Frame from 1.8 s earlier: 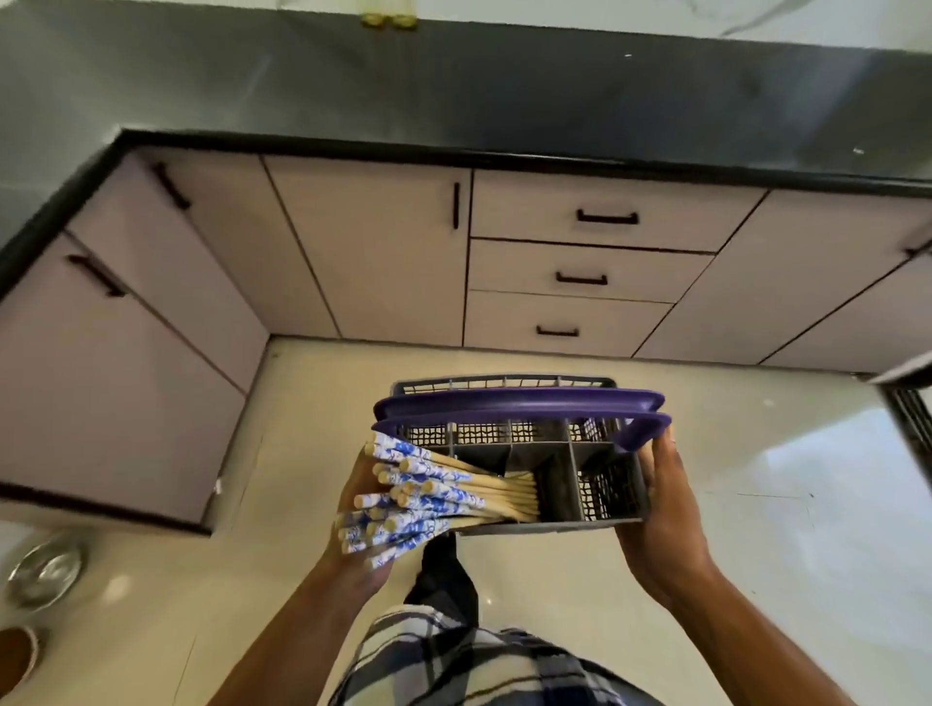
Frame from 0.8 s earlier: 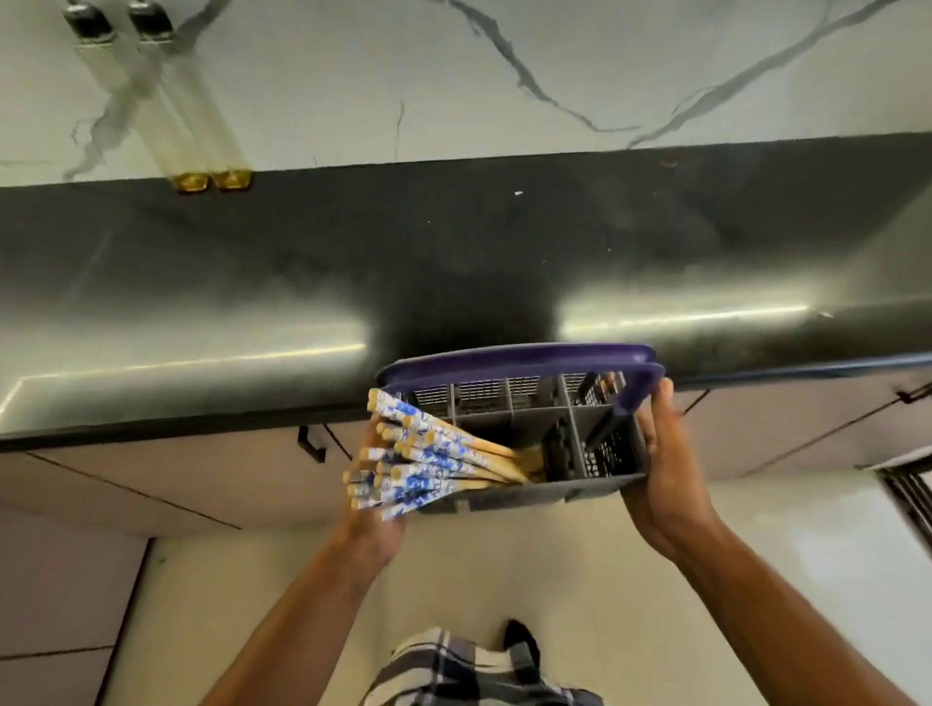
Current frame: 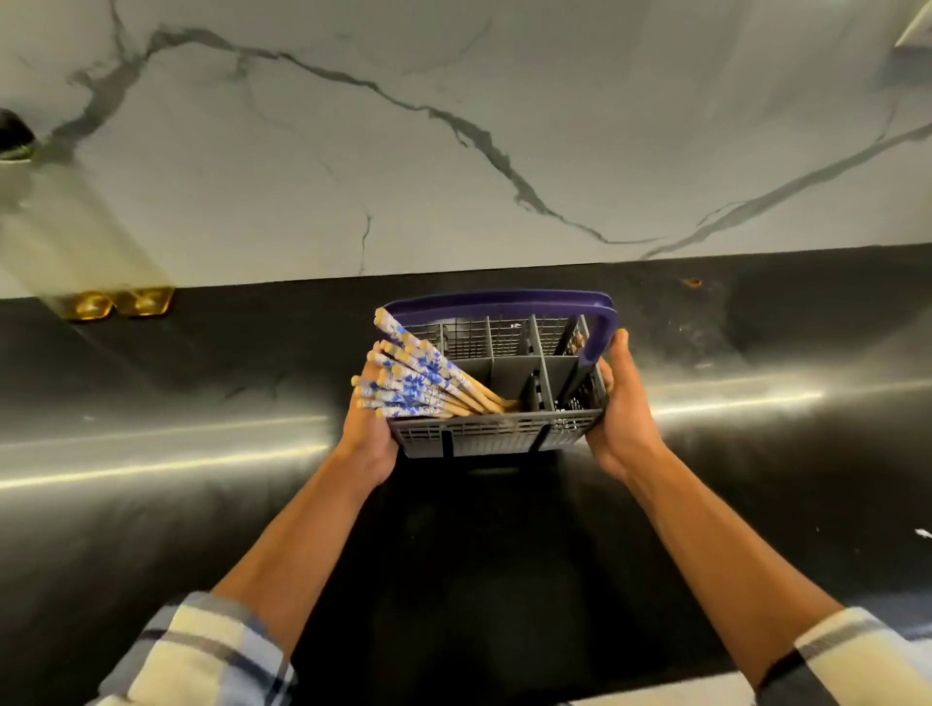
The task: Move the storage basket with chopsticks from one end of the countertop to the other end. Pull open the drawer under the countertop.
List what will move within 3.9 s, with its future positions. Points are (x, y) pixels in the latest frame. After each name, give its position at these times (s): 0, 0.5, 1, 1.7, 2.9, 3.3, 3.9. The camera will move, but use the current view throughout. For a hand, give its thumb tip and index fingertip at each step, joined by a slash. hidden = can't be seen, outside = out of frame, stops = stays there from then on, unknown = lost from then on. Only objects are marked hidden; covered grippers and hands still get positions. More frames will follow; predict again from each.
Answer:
left hand: (385, 356)/(428, 360) (388, 342)/(435, 348) (383, 366)/(418, 363) (476, 579)/(434, 520) (517, 684)/(506, 656) (541, 666)/(525, 650) outside
right hand: (616, 334)/(555, 341) (595, 321)/(543, 336) (605, 343)/(563, 350) (675, 550)/(632, 490) (537, 686)/(526, 663) (540, 687)/(531, 663) outside

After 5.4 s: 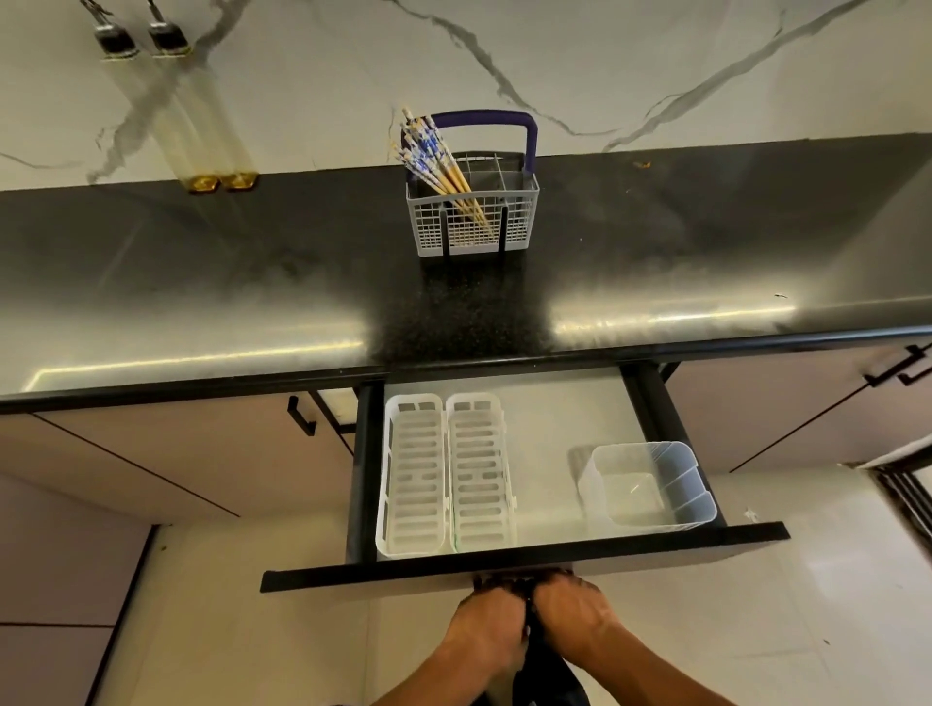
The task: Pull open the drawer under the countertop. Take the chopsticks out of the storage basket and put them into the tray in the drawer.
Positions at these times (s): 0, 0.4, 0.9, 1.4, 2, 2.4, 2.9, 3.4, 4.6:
gray cutlery basket with purple handle: (472, 205) (472, 205) (472, 205) (471, 202) (471, 210) (479, 249) (478, 259) stops
kitchen drawer with black handle: (524, 502) (510, 401) stops
left hand: (522, 627)/(525, 593) (468, 425)/(470, 378) (428, 208)/(410, 171) (419, 200)/(419, 186) (418, 214)/(425, 222) (418, 269)/(427, 261) (421, 269)/(410, 256) (429, 237)/(421, 233) (365, 198)/(360, 182)
right hand: (545, 613)/(530, 596) (487, 465)/(481, 455) (494, 182)/(492, 178) (516, 207)/(511, 190) (528, 212)/(513, 212) (527, 260)/(515, 252) (515, 253)/(517, 238) (444, 229)/(441, 218) (449, 195)/(447, 185)

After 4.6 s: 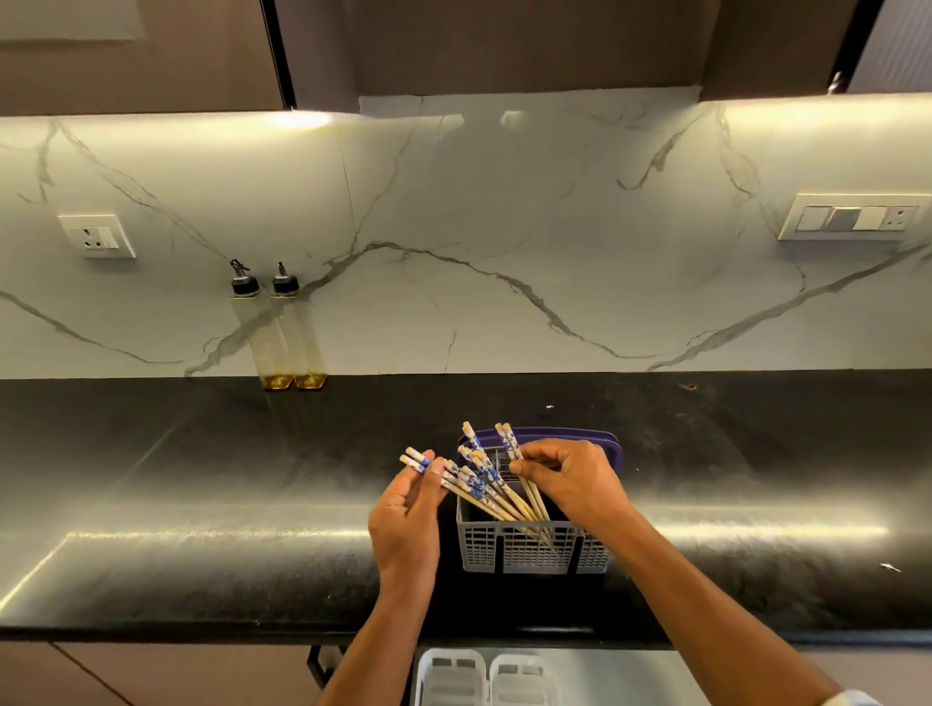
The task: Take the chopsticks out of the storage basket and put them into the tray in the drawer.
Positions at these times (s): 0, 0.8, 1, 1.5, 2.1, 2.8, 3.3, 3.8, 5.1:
pair of wooden chopsticks with blue-white tops: (469, 496) (393, 386) (454, 512) outside outside outside outside outside outside
pair of wooden chopsticks with blue-white tops: (526, 479) (557, 444) (561, 520) outside outside outside outside outside outside
left hand: (435, 466)/(432, 450) (362, 327)/(374, 307) (442, 439)/(451, 423) (429, 647)/(435, 633) outside (446, 705)/(449, 695) (442, 704)/(433, 699) (435, 705)/(429, 691) (431, 699)/(422, 676)
right hand: (516, 464)/(513, 451) (556, 403)/(547, 395) (556, 460)/(550, 454) (545, 653)/(539, 648) outside outside outside outside outside

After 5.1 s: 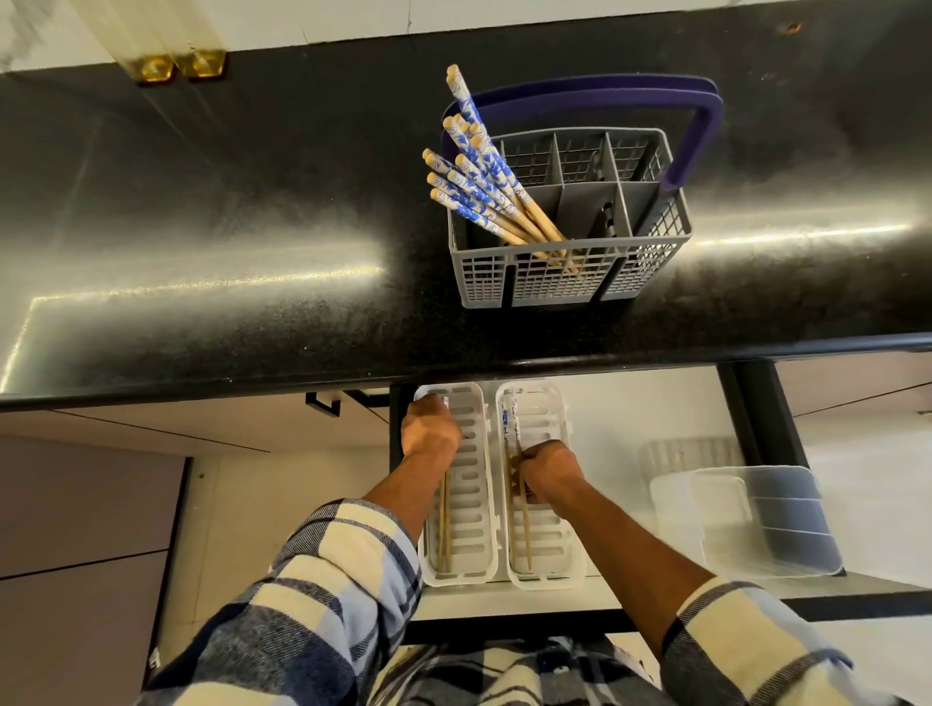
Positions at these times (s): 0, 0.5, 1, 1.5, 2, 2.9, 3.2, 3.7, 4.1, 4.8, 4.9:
pair of wooden chopsticks with blue-white tops: hidden hidden hidden hidden hidden hidden hidden (478, 201) outside (422, 466) (429, 467)
pair of wooden chopsticks with blue-white tops: hidden hidden hidden hidden hidden hidden hidden (539, 172) outside (570, 461) (560, 474)
left hand: (439, 419)/(428, 401) (436, 421)/(425, 408) (471, 485)/(475, 451) (432, 501)/(434, 465) (436, 515)/(429, 487) (517, 195)/(514, 204) (491, 195)/(505, 210) (434, 155)/(438, 149) outside (411, 416)/(418, 405) (424, 427)/(430, 419)
right hand: (524, 468)/(517, 468) (522, 478)/(514, 483) (529, 479)/(520, 478) (527, 485)/(511, 472) (526, 486)/(511, 480) (510, 191)/(500, 163) (514, 193)/(507, 185) (515, 141)/(508, 125) outside (572, 418)/(564, 419) (558, 436)/(550, 437)

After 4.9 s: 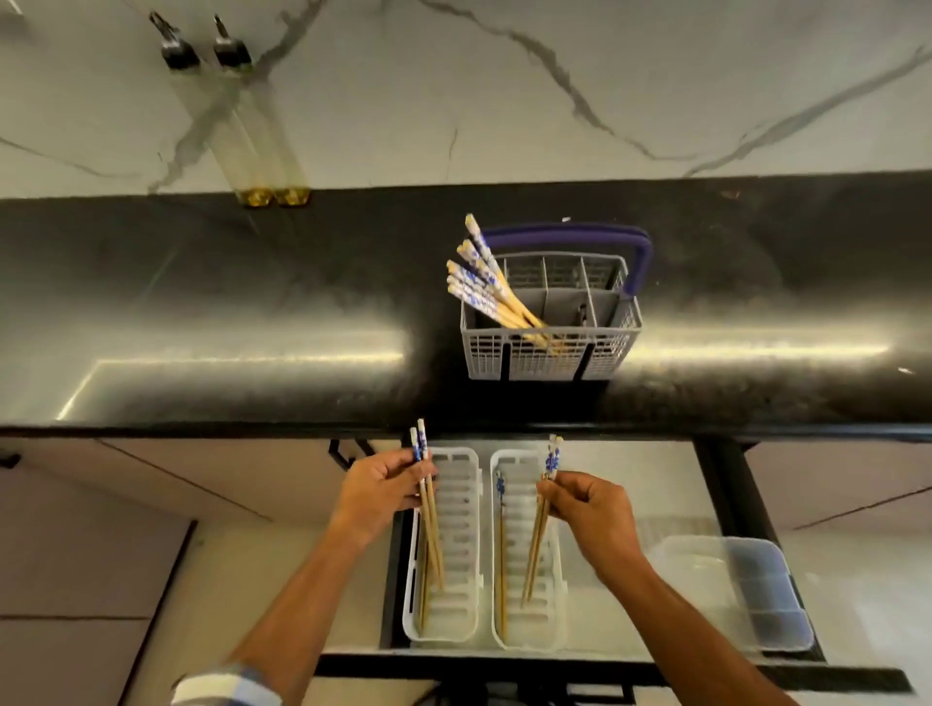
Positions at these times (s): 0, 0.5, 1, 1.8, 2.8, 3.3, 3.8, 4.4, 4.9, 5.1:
pair of wooden chopsticks with blue-white tops: (430, 505) (439, 500) (438, 482) (448, 494) (453, 501) (440, 510) stops
pair of wooden chopsticks with blue-white tops: (542, 520) (494, 504) (489, 485) (499, 492) (504, 493) (496, 504) (492, 507) (499, 504) stops
left hand: (429, 469)/(434, 463) (455, 494)/(458, 491) (458, 494)/(459, 485) (455, 506)/(451, 497) (457, 551)/(464, 517) (438, 557)/(446, 532) (437, 557)/(448, 515) (441, 566)/(443, 520) (488, 321)/(482, 322) (496, 287)/(499, 298)
right hand: (541, 485)/(534, 486) (512, 505)/(512, 512) (513, 504)/(511, 503) (514, 507)/(518, 506) (523, 524)/(521, 524) (512, 567)/(508, 557) (511, 569)/(506, 560) (513, 553)/(507, 541) (522, 313)/(520, 291) (502, 287)/(499, 271)

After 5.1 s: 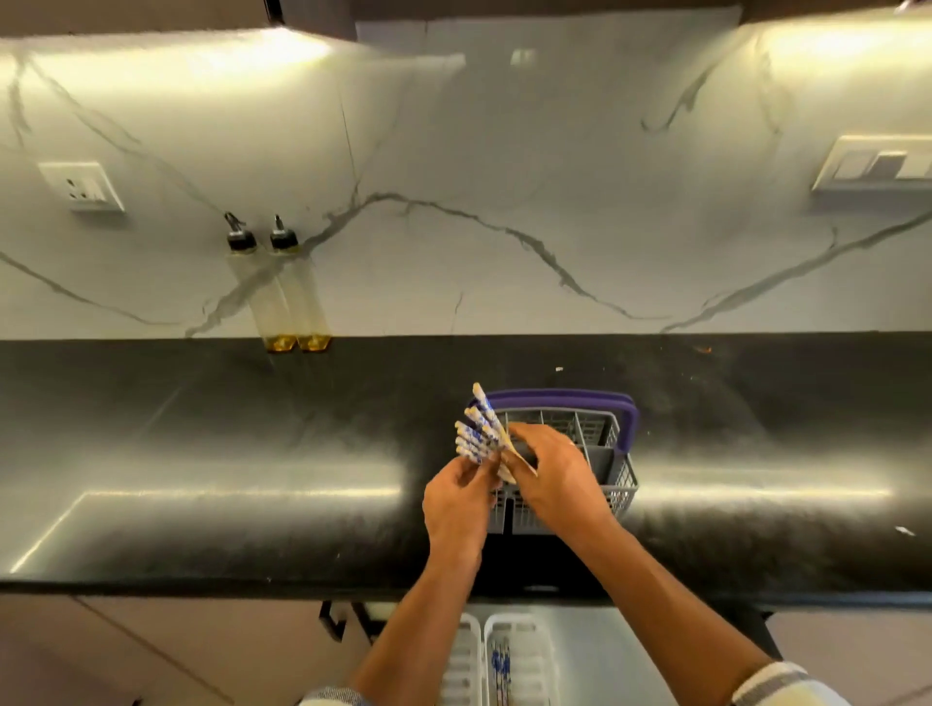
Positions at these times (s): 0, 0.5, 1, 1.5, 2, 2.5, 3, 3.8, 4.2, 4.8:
pair of wooden chopsticks with blue-white tops: hidden hidden hidden (492, 453) (447, 394) (438, 418) outside outside outside outside
pair of wooden chopsticks with blue-white tops: hidden hidden hidden (504, 440) (524, 364) (545, 430) outside outside outside outside
left hand: (499, 450)/(502, 458) (494, 444)/(505, 446) (486, 435)/(498, 438) (476, 419)/(487, 415) (411, 336)/(414, 323) (421, 352)/(430, 345) (423, 650)/(433, 648) (449, 674)/(455, 670) (460, 688)/(462, 674) (460, 692)/(445, 693)
right hand: (505, 450)/(502, 434) (496, 439)/(490, 431) (485, 438)/(479, 438) (485, 417)/(477, 414) (521, 333)/(513, 330) (544, 387)/(538, 390) (531, 671)/(526, 674) (512, 689)/(513, 685) (522, 691)/(524, 693) (523, 686)/(524, 693)

